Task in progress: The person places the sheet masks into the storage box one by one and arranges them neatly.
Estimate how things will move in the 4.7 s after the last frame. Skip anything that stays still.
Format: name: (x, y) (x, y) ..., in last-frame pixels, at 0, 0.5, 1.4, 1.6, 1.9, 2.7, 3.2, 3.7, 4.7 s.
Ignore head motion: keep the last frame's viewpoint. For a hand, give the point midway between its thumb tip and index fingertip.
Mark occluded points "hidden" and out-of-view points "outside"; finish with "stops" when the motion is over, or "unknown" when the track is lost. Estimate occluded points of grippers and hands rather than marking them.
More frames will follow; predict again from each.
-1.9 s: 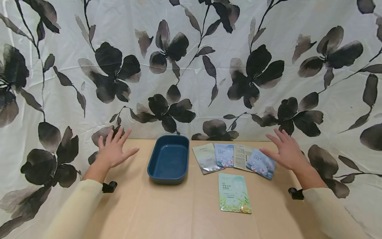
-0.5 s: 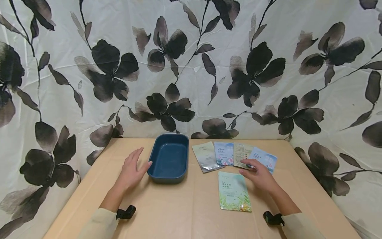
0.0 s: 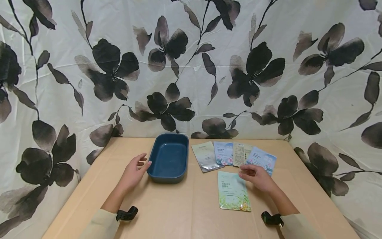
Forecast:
right hand: (239, 173) (237, 178) (236, 180) (236, 180) (236, 181) (236, 180) (237, 178) stops

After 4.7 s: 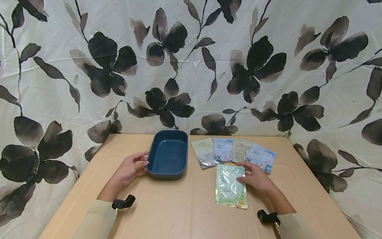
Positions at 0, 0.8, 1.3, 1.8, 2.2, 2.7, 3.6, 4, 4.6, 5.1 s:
green sheet mask packet: (231, 187) (227, 183) (221, 177) (211, 172) (205, 168) (197, 162) (182, 153) (176, 150) (171, 153) (171, 155)
right hand: (236, 172) (232, 170) (227, 164) (218, 159) (212, 155) (204, 149) (190, 140) (183, 138) (177, 140) (174, 142)

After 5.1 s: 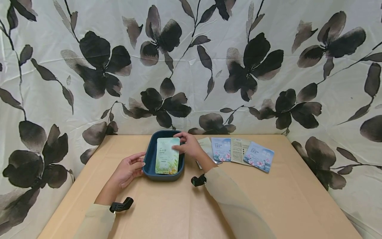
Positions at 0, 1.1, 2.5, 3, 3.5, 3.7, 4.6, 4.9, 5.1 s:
right hand: (171, 143) (169, 147) (171, 148) (172, 146) (186, 146) (193, 147) (227, 148) (239, 146) (247, 145)

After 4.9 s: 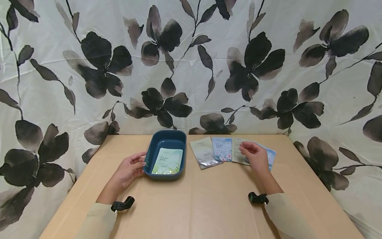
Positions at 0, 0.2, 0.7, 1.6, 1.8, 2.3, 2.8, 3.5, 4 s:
blue floral sheet mask packet: (269, 157) (269, 157) (269, 157) (269, 157) (269, 157) (269, 157) (253, 154) (256, 154) (254, 152)
right hand: (240, 146) (248, 145) (263, 143) (276, 147) (276, 148) (274, 150) (270, 153) stops

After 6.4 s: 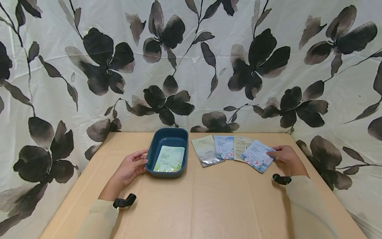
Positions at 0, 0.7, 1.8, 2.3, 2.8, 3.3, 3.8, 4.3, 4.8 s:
blue floral sheet mask packet: (258, 156) (263, 155) (264, 156) (263, 155) (261, 155) (260, 155) (255, 156) (246, 157) (236, 158)
right hand: (270, 152) (275, 150) (276, 150) (275, 150) (274, 149) (273, 149) (269, 149) (260, 149) (249, 149)

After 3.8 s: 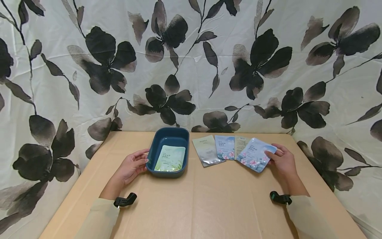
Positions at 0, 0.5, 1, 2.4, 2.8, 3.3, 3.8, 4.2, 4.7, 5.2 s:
blue floral sheet mask packet: (256, 155) (247, 155) (237, 156) (207, 157) (197, 153) (185, 149) (179, 149) (173, 149) (170, 153) (169, 155)
right hand: (269, 148) (260, 148) (250, 147) (217, 146) (207, 142) (195, 138) (188, 137) (181, 136) (175, 140) (175, 143)

